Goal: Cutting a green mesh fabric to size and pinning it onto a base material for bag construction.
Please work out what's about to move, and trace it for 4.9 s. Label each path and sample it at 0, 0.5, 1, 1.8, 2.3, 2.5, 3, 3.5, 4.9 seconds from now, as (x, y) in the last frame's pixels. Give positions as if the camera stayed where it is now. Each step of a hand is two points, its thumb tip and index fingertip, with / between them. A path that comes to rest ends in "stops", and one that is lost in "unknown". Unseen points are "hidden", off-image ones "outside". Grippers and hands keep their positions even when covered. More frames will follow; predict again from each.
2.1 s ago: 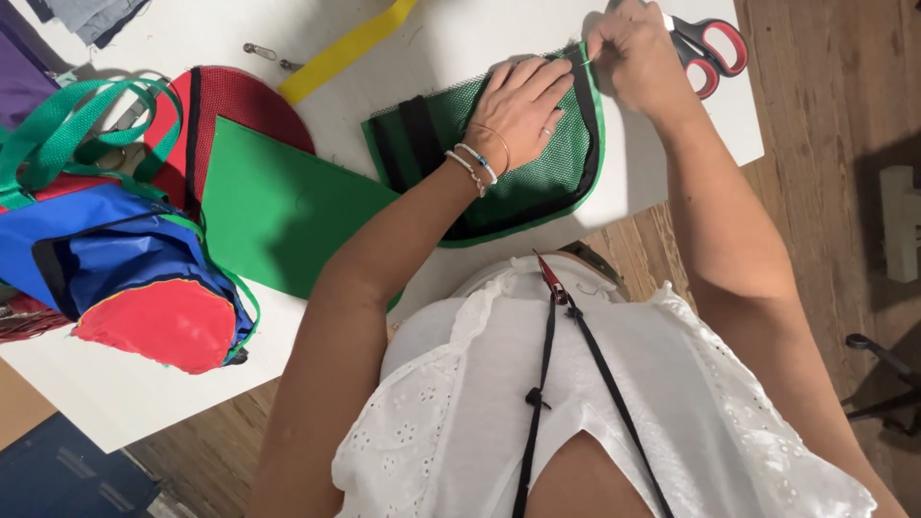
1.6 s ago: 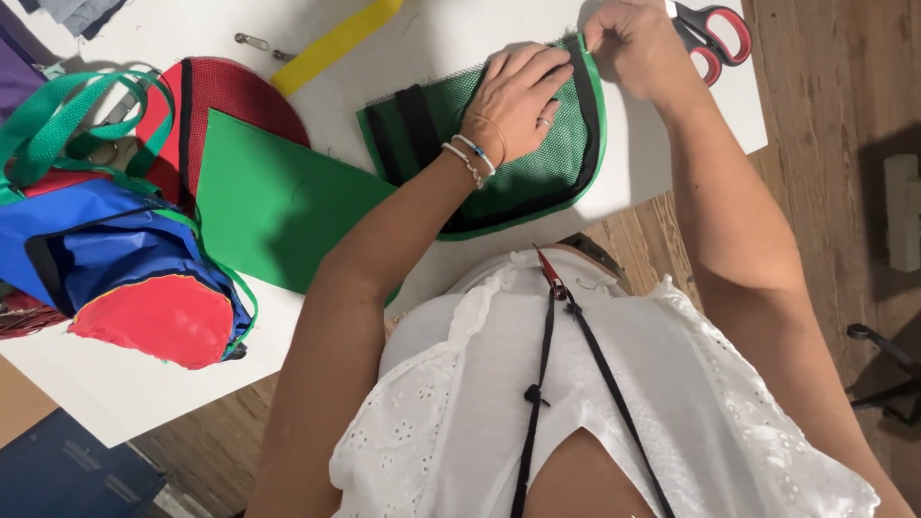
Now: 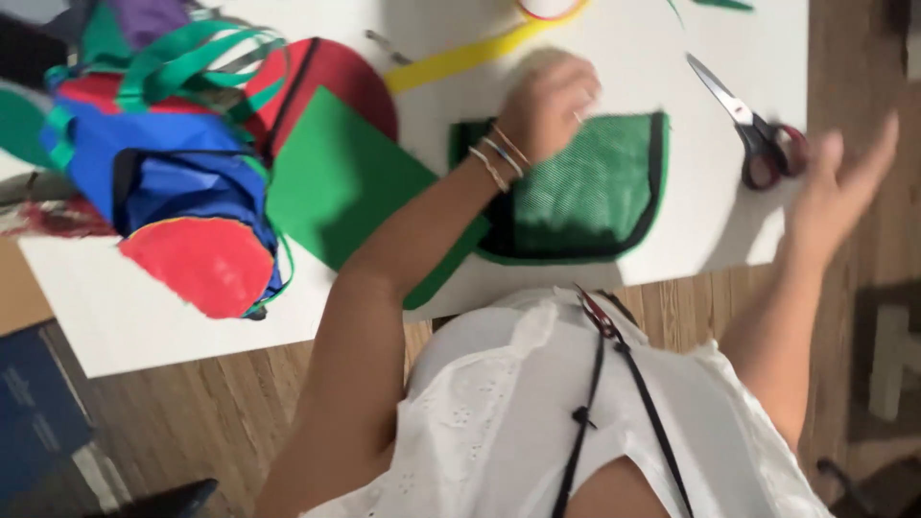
sewing pin with dark head: hidden hidden hidden (689, 272) (697, 175) (689, 170) (684, 163) (683, 168) (674, 165)
right hand: (833, 137)/(889, 116) (811, 289)/(819, 273) (760, 273)/(754, 264) (710, 254)/(702, 253) (701, 168)/(697, 178) (696, 164)/(695, 173) (696, 163)/(694, 163) (703, 172)/(691, 170) (677, 158)/(686, 159)

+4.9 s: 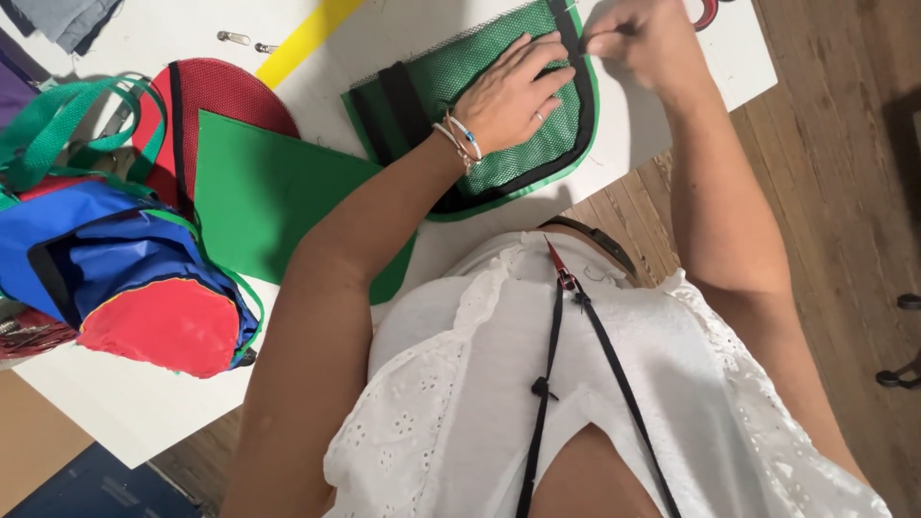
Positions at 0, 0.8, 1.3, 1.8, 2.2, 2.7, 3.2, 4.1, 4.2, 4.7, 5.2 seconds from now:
sewing pin with green head: hidden hidden hidden hidden (593, 179) (646, 96) (632, 80) (608, 84) (605, 87) (596, 88) (586, 97)
left hand: (553, 97)/(570, 72) outside unknown
right hand: (588, 45)/(596, 41) (638, 90)/(644, 61) (711, 127)/(708, 119) (702, 128)/(700, 120) (590, 174)/(591, 171) (650, 93)/(646, 97) (640, 79)/(636, 82) (642, 73)/(630, 78) (638, 79)/(630, 81) (633, 82)/(612, 83) (625, 89)/(603, 89)

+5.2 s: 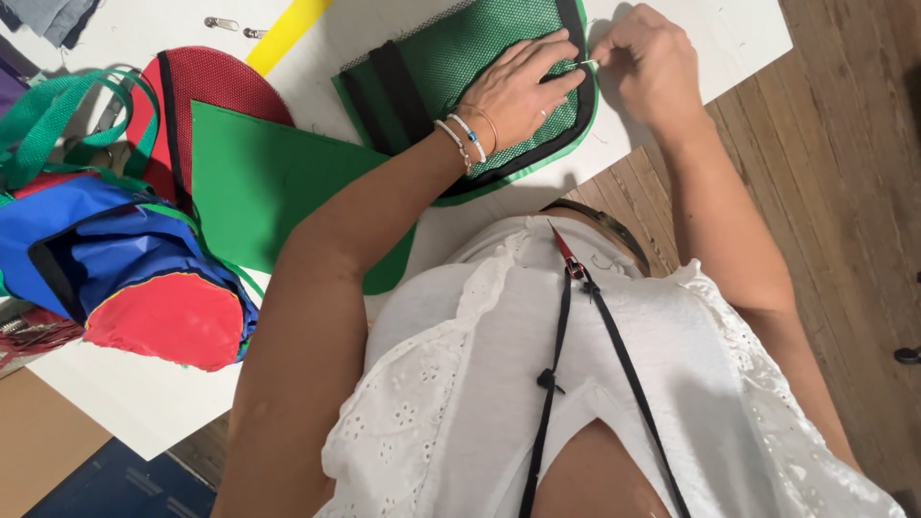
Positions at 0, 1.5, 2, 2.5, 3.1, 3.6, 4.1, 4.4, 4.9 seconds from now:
sewing pin with green head: (583, 65) (605, 52) stops
thin silver sewing pin: hidden hidden hidden hidden (598, 147) (640, 94) (616, 88) stops
right hand: (624, 55)/(601, 56) (696, 75)/(681, 85) (687, 84)/(675, 90) (660, 105)/(658, 103) (612, 142)/(611, 146) (647, 86)/(645, 91) (630, 75)/(631, 78) stops

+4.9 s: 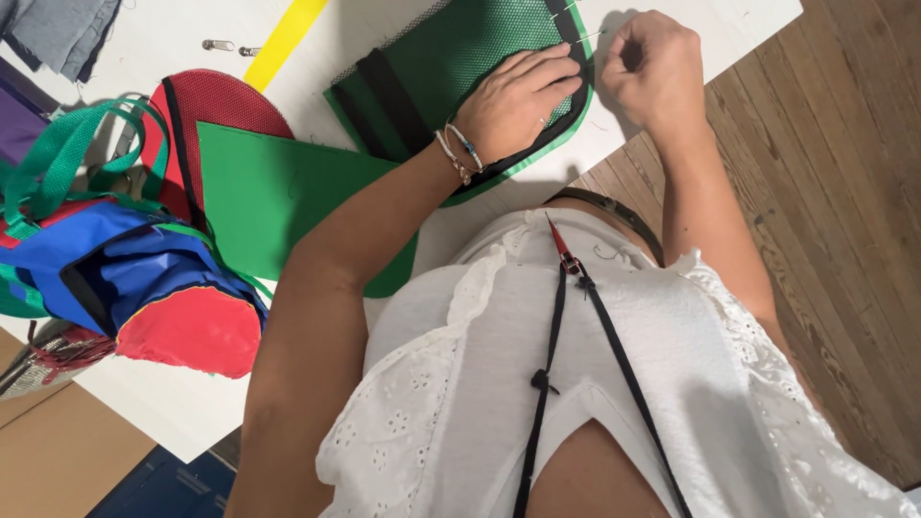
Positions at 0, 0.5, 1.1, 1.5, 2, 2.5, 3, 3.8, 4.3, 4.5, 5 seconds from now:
thin silver sewing pin: (600, 73) (601, 54) (594, 63) (592, 65) (590, 69) (596, 69) (592, 74) stops
left hand: (548, 91)/(578, 82) (549, 92)/(577, 83) (553, 90)/(577, 82) (553, 88)/(573, 79) (551, 92)/(570, 81) (552, 91)/(573, 82) (551, 90)/(570, 84) (560, 96)/(581, 78) outside (438, 1)/outside (496, 39)/(493, 32)
right hand: (624, 56)/(619, 59) (620, 48)/(617, 58) (617, 60)/(610, 65) (622, 58)/(604, 72) (621, 62)/(596, 70) (623, 64)/(605, 69) (619, 74)/(600, 73) (595, 80)/(599, 66) (669, 108)/(668, 105) (682, 105)/(681, 101) (599, 158)/(590, 141)

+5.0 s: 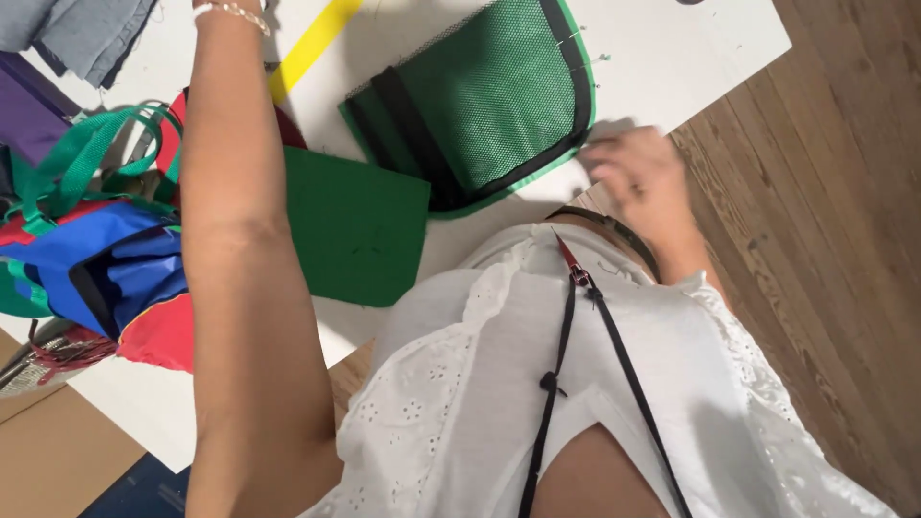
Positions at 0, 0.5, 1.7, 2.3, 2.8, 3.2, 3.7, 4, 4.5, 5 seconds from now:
green mesh panel with black trim on green base: (475, 104) (479, 81) (477, 78) (477, 78) (477, 78) (483, 90) (488, 95) stops
silver sewing pin: hidden (541, 136) (605, 111) (681, 106) (651, 128) (579, 125) (575, 131) (574, 133) (571, 136) (567, 140)
left hand: (502, 60)/(500, 53) (529, 127)/(516, 129) (596, 112)/(565, 110) (599, 69)/(604, 96) (546, 124)/(551, 119) (506, 123)/(537, 113) (537, 130)/(545, 131) (529, 127)/(540, 136) (534, 135)/(545, 129) (528, 137)/(540, 129)
right hand: (597, 172)/(589, 158) (571, 145)/(577, 141) (587, 116)/(617, 111) (688, 88)/(715, 72) (661, 127)/(673, 124) (583, 126)/(589, 135) (591, 140)/(586, 142) (593, 138)/(587, 137) (574, 138)/(574, 140) (568, 138)/(571, 140)

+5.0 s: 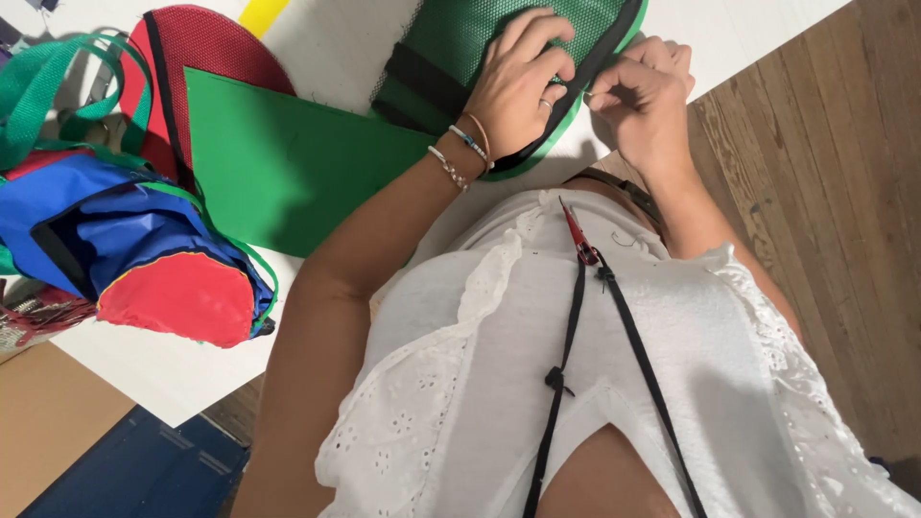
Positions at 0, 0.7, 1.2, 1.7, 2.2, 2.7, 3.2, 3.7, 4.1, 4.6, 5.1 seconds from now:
green mesh panel with black trim on green base: (507, 40) (504, 37) (503, 35) (497, 33) (501, 33) (506, 31) (504, 25) (503, 13) (505, 14) (496, 32) (493, 47)
silver sewing pin: (587, 95) (582, 89) (584, 92) (582, 91) (634, 73) (629, 69) (625, 66) (620, 63) (617, 57) (677, 132) (614, 65)
left hand: (543, 90)/(558, 81) (543, 93)/(558, 68) (535, 85)/(559, 86) (536, 81)/(555, 83) (544, 89)/(568, 61) (567, 73)/(582, 73) (566, 65)/(575, 64) (567, 77)/(588, 48) (569, 77)/(596, 37) (571, 64)/(589, 30) (560, 71)/(587, 32)
right hand: (588, 92)/(592, 96) (579, 96)/(592, 88) (599, 93)/(594, 103) (591, 88)/(590, 97) (640, 74)/(654, 70) (831, 504)/(810, 482) (855, 507)/(878, 483) (630, 69)/(628, 77) (628, 70)/(631, 65) (674, 123)/(680, 132) (626, 68)/(621, 76)

